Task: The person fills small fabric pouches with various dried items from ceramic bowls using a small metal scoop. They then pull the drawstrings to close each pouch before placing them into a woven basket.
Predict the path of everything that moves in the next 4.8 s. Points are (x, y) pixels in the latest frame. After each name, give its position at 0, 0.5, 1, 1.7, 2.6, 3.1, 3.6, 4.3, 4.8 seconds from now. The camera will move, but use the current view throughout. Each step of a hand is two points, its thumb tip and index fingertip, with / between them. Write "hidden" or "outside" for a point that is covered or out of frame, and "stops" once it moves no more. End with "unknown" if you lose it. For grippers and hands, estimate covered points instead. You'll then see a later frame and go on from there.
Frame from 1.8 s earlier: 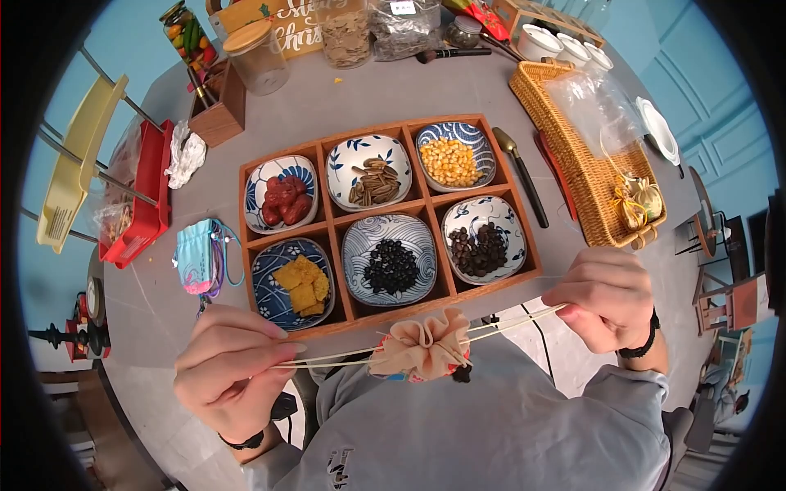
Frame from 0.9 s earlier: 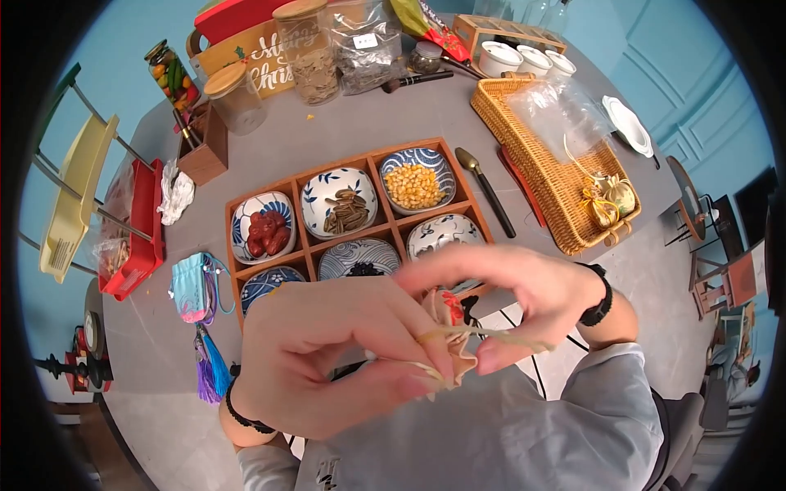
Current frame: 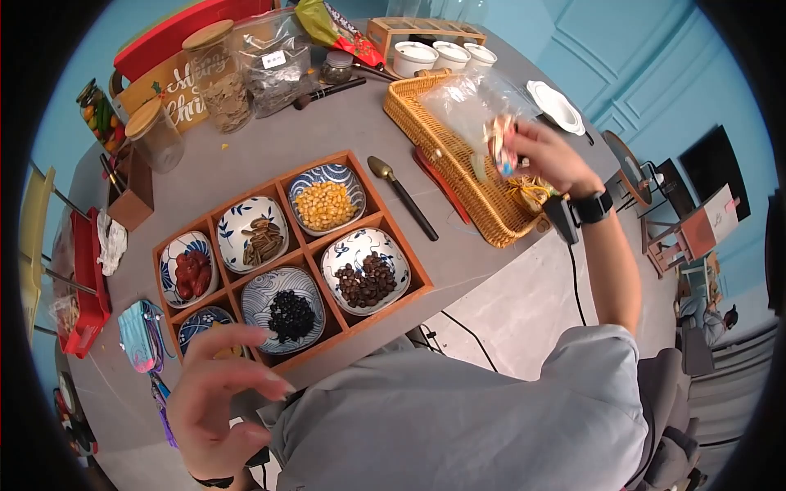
beige patterned drawstring pouch: (501, 145) (513, 209) (513, 204) (497, 207) stops
blue pouch with tassel: (140, 335) (140, 335) (139, 338) (130, 347) (231, 390) (320, 366) (342, 351) (362, 383) (354, 364)
left hand: (267, 433)/(253, 362) (126, 408)/(118, 369) (127, 334)/(120, 309) (119, 348)/(107, 337) (223, 444)/(210, 430) (293, 441)/(285, 420) unknown
right hand: (504, 133)/(488, 128) (491, 184)/(496, 188) (504, 197)/(506, 187) (489, 188)/(479, 164) outside (377, 375)/(367, 361) (422, 363)/(403, 355) (405, 386)/(385, 386) (376, 389)/(360, 331)

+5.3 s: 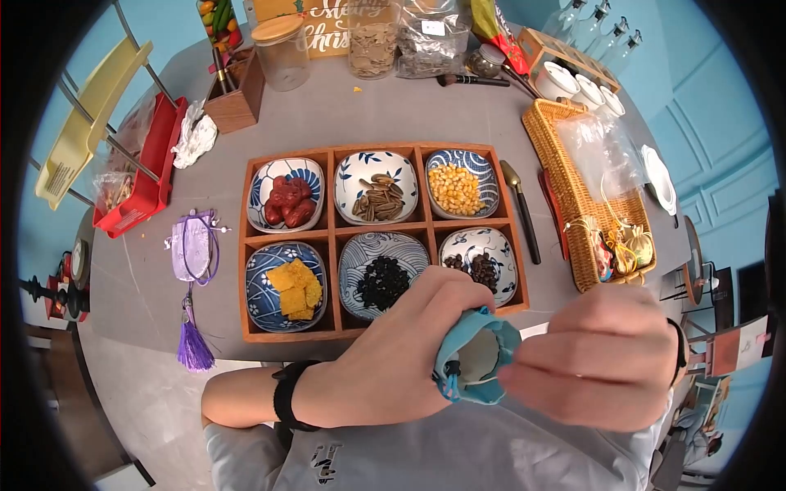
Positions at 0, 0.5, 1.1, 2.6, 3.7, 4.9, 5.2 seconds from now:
blue pouch with tassel: (474, 358) (470, 354) (400, 383) (409, 225) (427, 195) (421, 192) (418, 192)
metal scoop with black handle: (522, 209) (522, 209) (523, 207) (509, 188) (534, 166) (505, 193) (499, 193)
left hand: (476, 380)/(493, 304) (484, 374)/(487, 290) (430, 437)/(436, 306) (430, 285)/(412, 189) (444, 246)/(426, 172) (449, 247)/(429, 164) (439, 242)/(421, 169)
right hand: (520, 387)/(515, 372) (502, 439)/(498, 353) (528, 233)/(545, 227) (533, 189)/(532, 191) (572, 164)/(570, 162) (535, 191)/(532, 188) (533, 190)/(530, 197)

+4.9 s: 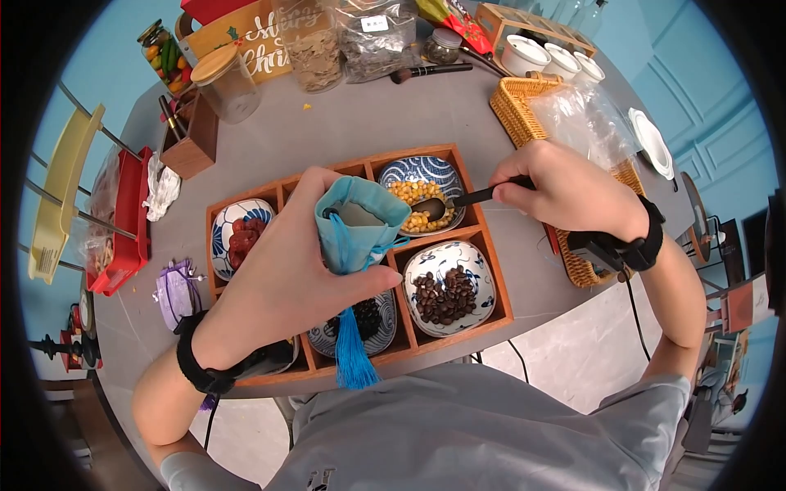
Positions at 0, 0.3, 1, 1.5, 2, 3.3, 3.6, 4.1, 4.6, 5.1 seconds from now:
blue pouch with tassel: (359, 227) (356, 227) (365, 230) (365, 232) (359, 243) (359, 233) (365, 241) (353, 245) (348, 243) (348, 239)
metal scoop with black handle: (469, 199) (465, 199) (493, 162) (510, 130) (477, 176) (503, 152) (450, 197) (469, 154) (466, 194) (470, 188)
left hand: (398, 284)/(366, 192) (388, 279)/(356, 200) (393, 280)/(363, 200) (397, 286)/(368, 202) (396, 297)/(365, 206) (392, 286)/(359, 202) (399, 293)/(369, 203) (391, 302)/(357, 209) (381, 297)/(354, 210) (384, 292)/(352, 208)
right hand: (504, 192)/(501, 188) (502, 189)/(501, 197) (550, 150)/(547, 158) (579, 142)/(567, 115) (525, 180)/(518, 170) (559, 144)/(556, 146) (526, 176)/(513, 157) (524, 168)/(519, 147) (504, 195)/(500, 186) (507, 184)/(505, 181)

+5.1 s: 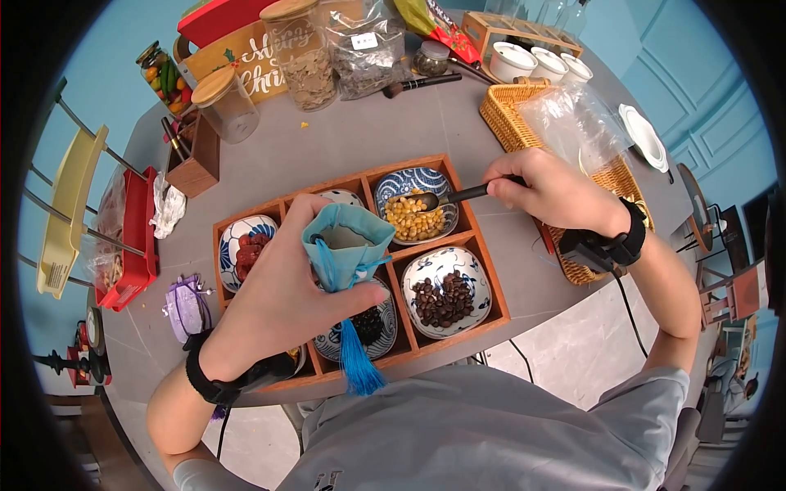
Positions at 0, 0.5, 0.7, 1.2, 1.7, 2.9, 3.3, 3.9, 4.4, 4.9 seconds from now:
blue pouch with tassel: (346, 248) (355, 246) (359, 251) (347, 249) (345, 249) (354, 253) (348, 259) (337, 256) (324, 244) (341, 242)
metal scoop with black handle: (462, 195) (469, 172) (431, 191) (461, 168) (467, 198) (441, 184) (463, 139) (451, 181) (453, 204) (473, 171)
left hand: (382, 296)/(349, 219) (389, 295)/(360, 220) (395, 300)/(367, 216) (385, 299)/(358, 221) (384, 301)/(354, 222) (392, 301)/(362, 220) (381, 313)/(368, 242) (368, 309)/(368, 239) (369, 322)/(364, 236) (377, 303)/(366, 222)
right hand: (496, 189)/(494, 186) (525, 157)/(526, 156) (499, 180)/(485, 161) (520, 174)/(509, 158) (503, 189)/(500, 182) (496, 167)/(492, 153) (516, 136)/(508, 120) (486, 181)/(479, 172) (490, 192)/(485, 195) (514, 161)/(510, 166)

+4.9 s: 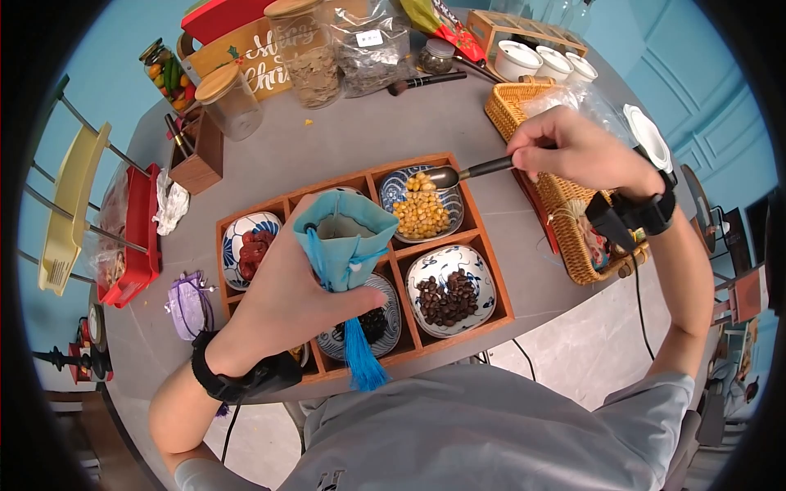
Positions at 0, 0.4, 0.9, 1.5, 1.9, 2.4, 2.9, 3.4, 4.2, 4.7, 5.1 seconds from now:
blue pouch with tassel: (345, 239) (355, 247) (342, 246) (345, 248) (345, 242) (354, 240) (372, 244) (356, 245) (354, 242) (362, 247) (352, 247)
metal scoop with black handle: (479, 169) (444, 166) (464, 162) (465, 211) (459, 203) (480, 171) (460, 169) (457, 175) (473, 188) (447, 175) (453, 146)
left hand: (381, 302)/(371, 220) (387, 298)/(368, 208) (381, 305)/(364, 219) (383, 311)/(349, 219) (383, 299)/(351, 214) (388, 298)/(357, 214) (404, 301)/(373, 210) (390, 303)/(368, 222) (389, 300)/(372, 220) (392, 298)/(367, 219) (386, 302)/(366, 223)
right hand: (520, 159)/(515, 165) (500, 155)/(498, 146) (510, 166)/(505, 154) (502, 200)/(502, 201) (494, 195)/(492, 201) (523, 164)/(523, 170) (528, 156)/(525, 142) (495, 175)/(494, 165) (510, 177)/(507, 181) (500, 163)/(500, 143) (512, 137)/(501, 121)

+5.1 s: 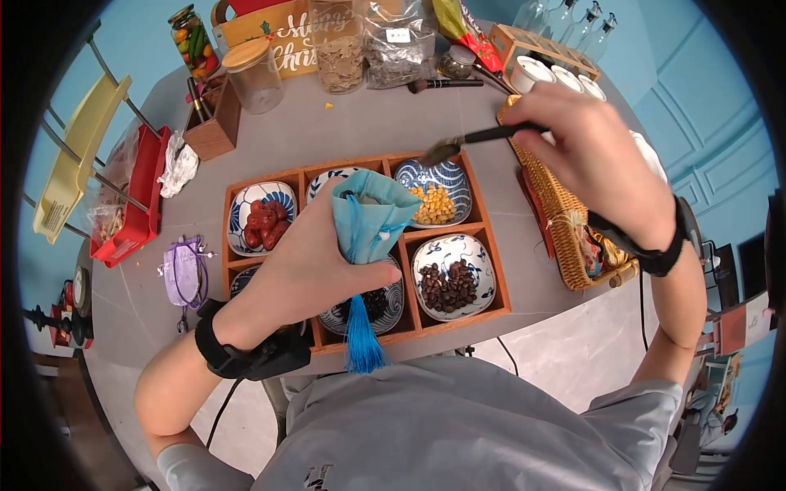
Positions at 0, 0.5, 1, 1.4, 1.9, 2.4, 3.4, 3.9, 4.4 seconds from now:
metal scoop with black handle: (476, 136) (483, 195) (465, 200) (488, 176) (468, 160) (479, 157) (470, 201) (494, 161) (483, 149)
left hand: (398, 274)/(385, 198) (398, 275)/(383, 199) (396, 271)/(374, 195) (393, 272)/(381, 196) (402, 273)/(374, 187) (393, 271)/(378, 193) (392, 271)/(371, 195) (398, 272)/(381, 194) (403, 294)/(380, 198)
right hand: (530, 135)/(522, 120) (519, 191)/(515, 180) (503, 197)/(502, 200) (526, 177)/(524, 179) (529, 156)/(527, 140) (522, 168)/(520, 152) (503, 198)/(504, 203) (539, 161)/(543, 168) (558, 162)/(561, 137)

